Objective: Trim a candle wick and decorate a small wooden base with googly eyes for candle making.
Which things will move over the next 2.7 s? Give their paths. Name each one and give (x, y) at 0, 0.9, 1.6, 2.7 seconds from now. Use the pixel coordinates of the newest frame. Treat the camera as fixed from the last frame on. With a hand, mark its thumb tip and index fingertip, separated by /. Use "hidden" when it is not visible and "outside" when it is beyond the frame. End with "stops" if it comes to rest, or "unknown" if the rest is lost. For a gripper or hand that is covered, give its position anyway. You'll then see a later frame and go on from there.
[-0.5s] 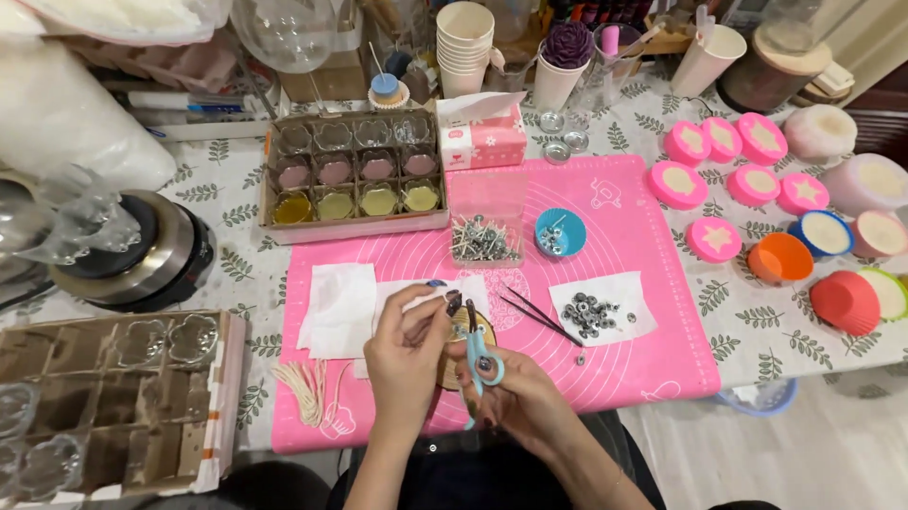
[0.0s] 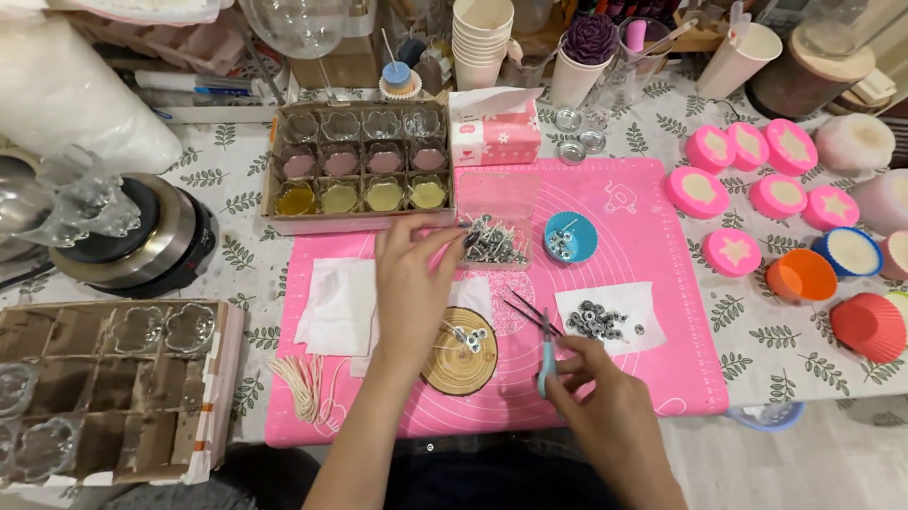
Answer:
light blue scissors: (546, 351) (559, 380) hidden hidden
short candle wick with metal tab: (470, 339) (506, 332) (507, 333) (485, 295)
left hand: (460, 246)/(459, 229) (485, 335)/(484, 294) (496, 320)/(499, 287) (464, 297)/(468, 286)
right hand: (545, 378)/(558, 332) (531, 335)/(518, 322) (534, 344)/(524, 338) (498, 303)/(478, 297)

